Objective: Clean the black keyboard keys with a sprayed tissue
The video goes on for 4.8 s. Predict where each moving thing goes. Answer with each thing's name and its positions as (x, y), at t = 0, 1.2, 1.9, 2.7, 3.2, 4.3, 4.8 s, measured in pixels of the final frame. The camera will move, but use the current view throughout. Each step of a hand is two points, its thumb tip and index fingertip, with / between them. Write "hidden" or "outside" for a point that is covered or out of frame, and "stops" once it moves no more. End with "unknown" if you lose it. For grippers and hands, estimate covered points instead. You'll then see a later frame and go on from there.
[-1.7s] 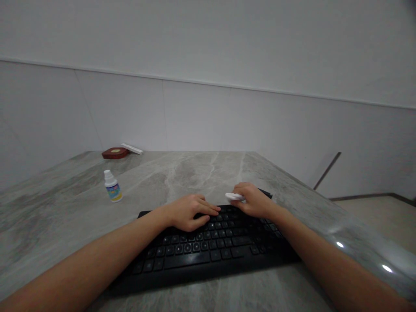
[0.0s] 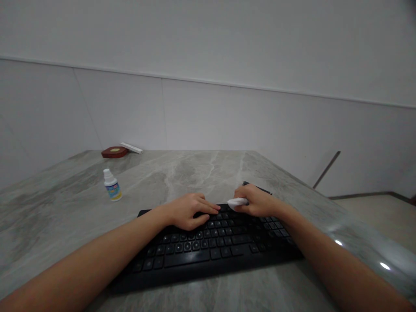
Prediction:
white tissue: (237, 203) (221, 208) (235, 201) (240, 190) (239, 192) (240, 193) (236, 200)
left hand: (208, 218)/(224, 219) (199, 185)/(198, 193) (206, 206)/(204, 214) stops
right hand: (236, 209)/(241, 211) (223, 211)/(220, 216) (236, 206)/(236, 208) (238, 197)/(242, 189) (237, 199)/(232, 194) (238, 202)/(238, 189) (236, 208)/(234, 201)

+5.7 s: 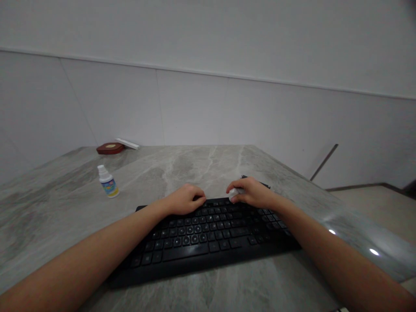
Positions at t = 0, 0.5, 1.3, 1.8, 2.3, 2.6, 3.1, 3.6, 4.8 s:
white tissue: (235, 193) (236, 197) (226, 202) (218, 203) (213, 205) (200, 206) (124, 218) (240, 182) (265, 202)
left hand: (205, 200)/(204, 207) (205, 200)/(204, 207) (205, 200)/(205, 207) (202, 190)/(204, 197) (164, 199)/(161, 204) (142, 207)/(134, 220) (137, 210)/(135, 215) (147, 205)/(138, 215) (149, 203)/(143, 214)
right hand: (233, 200)/(227, 195) (236, 200)/(229, 200) (225, 203)/(217, 205) (216, 204)/(210, 206) (215, 206)/(205, 208) (205, 207)/(196, 210) (126, 222)/(126, 221) (235, 184)/(231, 181) (255, 201)/(259, 204)

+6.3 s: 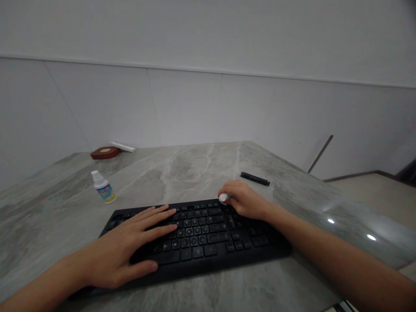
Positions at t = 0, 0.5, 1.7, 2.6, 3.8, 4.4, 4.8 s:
white tissue: (225, 198) (224, 197) (219, 194) (235, 196) (245, 193) (245, 188) (239, 196)
left hand: (153, 264)/(177, 229) (186, 261)/(203, 218) (210, 223)/(218, 211) (209, 225)/(219, 212) stops
right hand: (226, 199)/(219, 202) (226, 199)/(219, 201) (219, 197)/(213, 194) (231, 200)/(227, 200) (246, 198)/(240, 198) (245, 194)/(239, 193) (235, 202)/(231, 200)

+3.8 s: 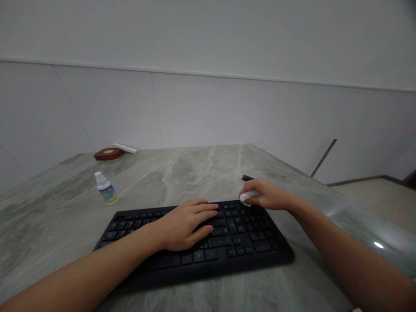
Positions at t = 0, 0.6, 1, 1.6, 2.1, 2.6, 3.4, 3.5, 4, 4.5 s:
white tissue: (247, 197) (246, 192) (240, 199) (257, 199) (230, 198) (234, 200) (235, 200) (233, 198) (226, 198) (226, 198)
right hand: (247, 202)/(241, 201) (246, 197)/(240, 196) (237, 206)/(233, 204) (261, 202)/(258, 203) (230, 201)/(225, 201) (233, 203)/(229, 203) (236, 203)/(230, 204) (234, 201)/(228, 201) (229, 199)/(218, 198) (231, 199)/(220, 197)

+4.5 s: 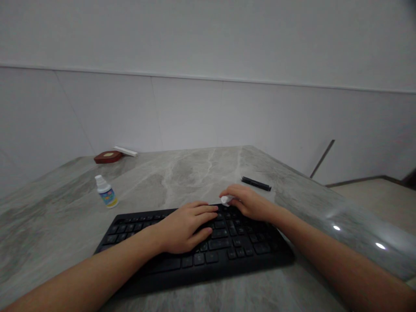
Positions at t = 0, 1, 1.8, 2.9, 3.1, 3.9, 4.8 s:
white tissue: (226, 200) (235, 205) (235, 202) (234, 201) (235, 202) (226, 200) (223, 197)
right hand: (230, 201)/(220, 199) (237, 205)/(229, 209) (236, 206)/(228, 203) (235, 204)/(228, 203) (234, 205)/(227, 204) (225, 203)/(220, 201) (220, 199)/(216, 196)

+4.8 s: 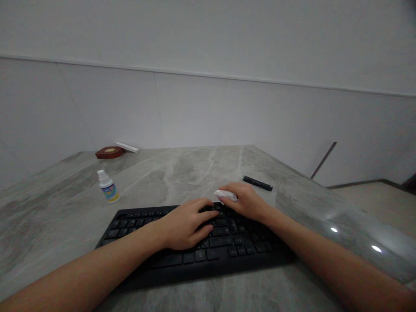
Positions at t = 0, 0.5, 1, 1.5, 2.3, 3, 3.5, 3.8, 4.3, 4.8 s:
white tissue: (225, 195) (226, 203) (234, 225) (254, 219) (238, 199) (236, 197) (252, 196) (260, 188) (193, 202) (132, 201)
black keyboard: (195, 240) (195, 240) (195, 240) (195, 240) (195, 240) (197, 242) (199, 239) (217, 233) stops
left hand: (211, 228)/(222, 217) (211, 228)/(221, 216) (211, 228)/(220, 215) (212, 227)/(220, 214) (211, 227)/(221, 215) (143, 209)/(146, 212) (134, 209)/(129, 212) (146, 212)/(145, 214) (155, 213)/(155, 204) (137, 203)/(140, 199)
right hand: (221, 198)/(217, 194) (220, 202)/(220, 203) (227, 224)/(226, 226) (245, 223)/(247, 224) (232, 201)/(230, 201) (232, 194)/(231, 195) (249, 190)/(249, 195) (257, 184)/(257, 189) (190, 205)/(189, 198) (155, 253)/(150, 221)

